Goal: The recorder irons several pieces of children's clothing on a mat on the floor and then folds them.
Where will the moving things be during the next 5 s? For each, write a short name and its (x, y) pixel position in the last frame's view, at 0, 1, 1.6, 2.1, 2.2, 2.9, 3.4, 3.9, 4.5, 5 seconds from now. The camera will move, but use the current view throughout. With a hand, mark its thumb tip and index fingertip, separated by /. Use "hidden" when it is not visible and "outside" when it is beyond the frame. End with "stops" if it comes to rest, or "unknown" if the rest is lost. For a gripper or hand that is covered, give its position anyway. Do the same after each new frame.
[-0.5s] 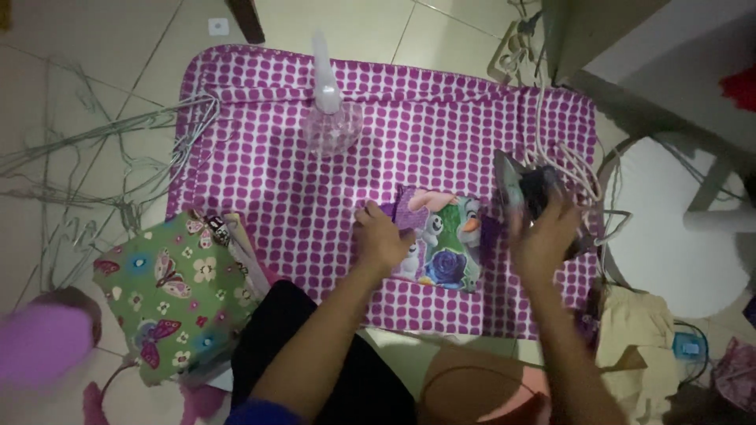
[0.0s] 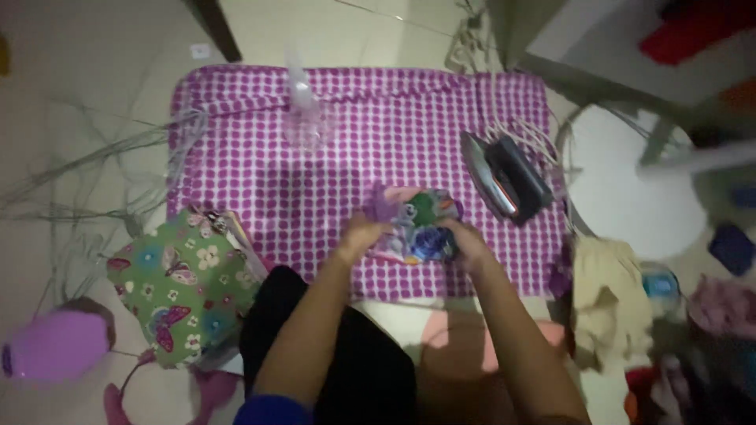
folded purple cartoon-print garment: (413, 224) (411, 252) (209, 282) (179, 278) (181, 305) stops
stack of folded pale yellow clothes: (610, 301) (610, 301) (610, 301) (609, 302) (608, 302) (607, 303) (655, 323) (709, 320) (506, 374) (444, 403)
left hand: (391, 228)/(384, 223) (311, 229)/(382, 224) (161, 338)/(156, 305) (159, 324)/(143, 321) (142, 317)/(89, 321) (239, 258)/(192, 232) (350, 260)/(325, 226) (497, 318)/(486, 282) (485, 348)/(454, 303) (434, 349)/(385, 294)
right hand: (440, 223)/(435, 224) (455, 265)/(443, 262) (252, 243)/(247, 221) (199, 207)/(183, 174) (269, 192)/(264, 164) (577, 291)/(622, 278) (663, 297)/(681, 282) (738, 298)/(735, 278) (513, 335)/(494, 302) (464, 414)/(441, 369)

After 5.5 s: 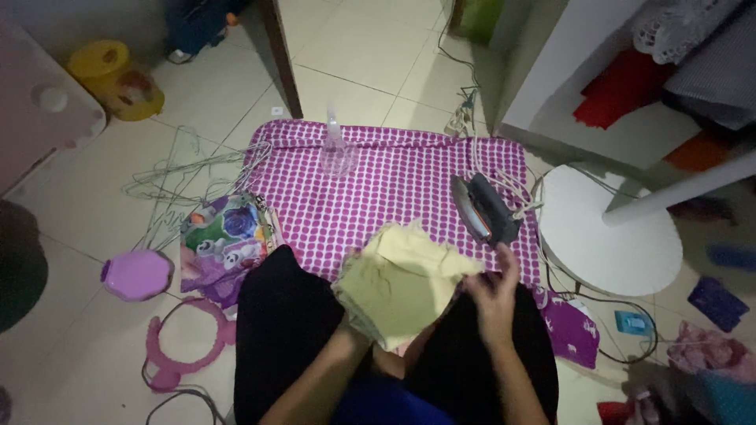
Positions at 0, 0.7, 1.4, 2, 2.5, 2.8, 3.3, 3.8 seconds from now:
stack of folded pale yellow clothes: (402, 286) (432, 297) (463, 308) (446, 285) (436, 282) (440, 287) (419, 258) (407, 234)
small purple garment with white animal print: (572, 329) (572, 329) (572, 329) (552, 319) (576, 305) (592, 232) (427, 264) (409, 250)
left hand: (374, 262)/(358, 232) (400, 281)/(389, 230) (425, 297)/(442, 299) (414, 289)/(430, 288) (402, 282)/(423, 275) (412, 285)/(432, 282) (387, 255)/(420, 262) (386, 245)/(373, 235)
right hand: (470, 277)/(494, 247) (478, 275)/(491, 258) (541, 287)/(544, 275) (557, 343)/(577, 347) (602, 296)/(608, 300) (592, 225)/(600, 204) (421, 296)/(425, 266) (424, 221)/(441, 197)

